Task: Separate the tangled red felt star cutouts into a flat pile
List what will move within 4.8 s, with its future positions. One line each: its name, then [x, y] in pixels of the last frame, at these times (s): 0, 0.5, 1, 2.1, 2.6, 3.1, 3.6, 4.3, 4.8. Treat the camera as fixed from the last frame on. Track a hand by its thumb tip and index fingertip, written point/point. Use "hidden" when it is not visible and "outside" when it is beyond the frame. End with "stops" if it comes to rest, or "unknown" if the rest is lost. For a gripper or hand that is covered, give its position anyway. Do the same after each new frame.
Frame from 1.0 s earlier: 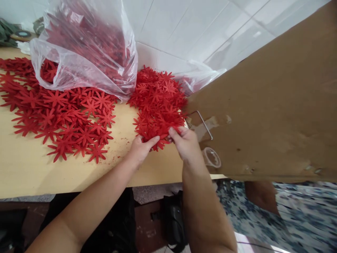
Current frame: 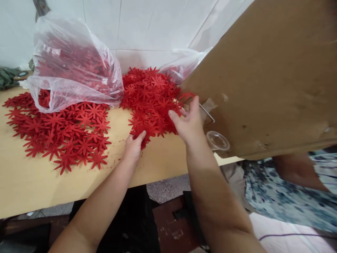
stack of red felt stars: [141, 129] [138, 129] [145, 129] [146, 130] [142, 130] [142, 131] [144, 128] [148, 134] [146, 131]
left hand: [148, 130]/[144, 132] [146, 129]/[143, 130] [153, 131]/[152, 131] [152, 133]/[150, 133] [150, 132]/[149, 134] [151, 132]/[148, 127] [148, 129]/[151, 133] [146, 126]/[149, 140] [152, 129]/[152, 135]
right hand: [167, 111]/[176, 100] [156, 122]/[158, 125] [151, 126]/[152, 126] [151, 129]/[153, 127] [158, 127]/[159, 122] [148, 137]/[148, 130] [171, 114]/[176, 106] [148, 134]/[148, 134] [163, 120]/[161, 126]

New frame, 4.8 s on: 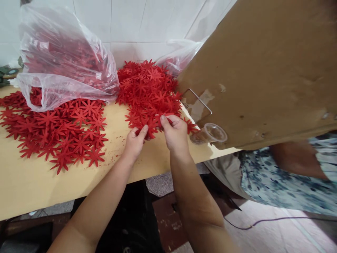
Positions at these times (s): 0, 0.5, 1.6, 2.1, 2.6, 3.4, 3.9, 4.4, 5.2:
stack of red felt stars: [142, 127] [144, 126] [143, 124] [146, 129] [146, 126] [146, 127] [148, 132] [149, 127] [144, 125]
red felt star: [162, 118] [175, 101] hidden hidden hidden hidden hidden hidden hidden
left hand: [148, 124]/[148, 131] [148, 128]/[147, 127] [150, 128]/[148, 127] [155, 132]/[155, 128] [154, 131]/[153, 130] [152, 129]/[151, 131] [149, 125]/[150, 131] [152, 127]/[148, 131] [142, 128]/[142, 122]
right hand: [159, 115]/[158, 121] [171, 97]/[172, 104] [170, 101]/[174, 105] [156, 113]/[159, 118] unknown

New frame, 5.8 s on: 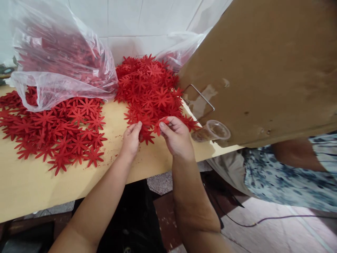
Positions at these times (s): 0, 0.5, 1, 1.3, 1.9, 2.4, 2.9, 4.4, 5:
stack of red felt stars: [139, 120] [146, 125] [138, 120] [141, 124] [151, 127] [144, 130] [144, 121] hidden hidden
red felt star: hidden hidden hidden hidden [158, 125] [163, 133] [174, 97] hidden hidden
left hand: [141, 122]/[144, 126] [144, 126]/[149, 124] [142, 125]/[147, 125] [155, 130]/[156, 129] [159, 132]/[157, 124] [149, 127]/[150, 129] [143, 123]/[147, 124] [130, 120]/[133, 120] [69, 158]/[67, 151]
right hand: [158, 124]/[161, 123] [155, 128]/[158, 125] [167, 119]/[168, 122] [165, 121]/[169, 120] [159, 126]/[163, 124] [164, 121]/[165, 120] [170, 106]/[172, 101] [109, 187]/[111, 175] [99, 170]/[99, 155]

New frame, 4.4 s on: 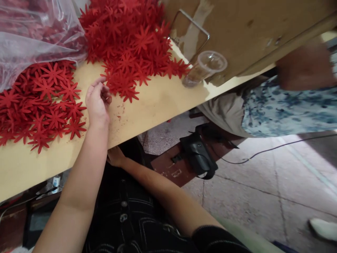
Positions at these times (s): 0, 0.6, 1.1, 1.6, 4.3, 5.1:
small clump of red felt stars: [75, 128] [75, 128] [82, 110] [67, 121] [100, 78] [79, 75]
left hand: [101, 79]/[105, 79] [37, 133]/[34, 127] [51, 123]/[56, 116] [53, 112]/[77, 95] [99, 79]/[99, 76] [79, 73]/[81, 73]
right hand: [107, 159]/[108, 149] [76, 139]/[74, 125] [84, 116]/[72, 109] [68, 137]/[64, 105] unknown

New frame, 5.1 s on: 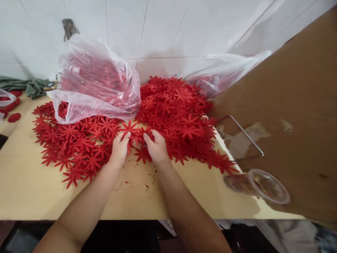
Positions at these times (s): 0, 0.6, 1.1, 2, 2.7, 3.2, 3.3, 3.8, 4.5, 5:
small clump of red felt stars: [130, 132] [131, 134] [129, 134] [133, 134] [141, 138] [142, 138] [142, 138] [146, 137] [141, 135] [139, 135]
red felt star: [144, 134] [147, 136] [153, 130] hidden hidden hidden hidden hidden hidden hidden
left hand: [131, 132]/[132, 131] [131, 133]/[131, 133] [130, 133]/[130, 133] [135, 134]/[135, 133] [143, 137]/[141, 135] [145, 139]/[145, 138] [145, 139]/[145, 139] [146, 140]/[145, 138] [142, 137]/[140, 138] [143, 135]/[140, 137]
right hand: [143, 133]/[143, 131] [153, 130]/[150, 129] [159, 127]/[158, 130] [155, 124]/[161, 115] [162, 123]/[161, 122] [144, 134]/[142, 132] [140, 137]/[139, 136] [149, 130]/[152, 137] [143, 132]/[146, 137] [142, 131]/[147, 142]

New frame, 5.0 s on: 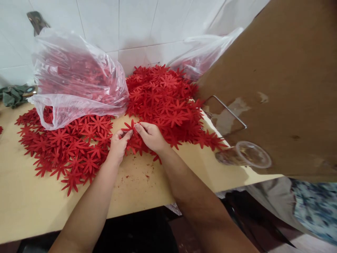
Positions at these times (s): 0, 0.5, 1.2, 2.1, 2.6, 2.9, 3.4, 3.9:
small clump of red felt stars: [131, 130] [128, 131] [136, 130] [137, 132] [127, 140] [127, 140] [131, 131] [133, 133]
left hand: [135, 129]/[133, 132] [131, 129]/[129, 131] [138, 132]/[136, 136] [138, 132]/[135, 138] [122, 125]/[130, 130] unknown
right hand: [134, 126]/[140, 135] [160, 110]/[162, 119] [136, 127]/[137, 129] [153, 116]/[156, 110] [159, 113]/[171, 100] [126, 145]/[121, 140] [133, 131]/[132, 131] [133, 132]/[136, 133]

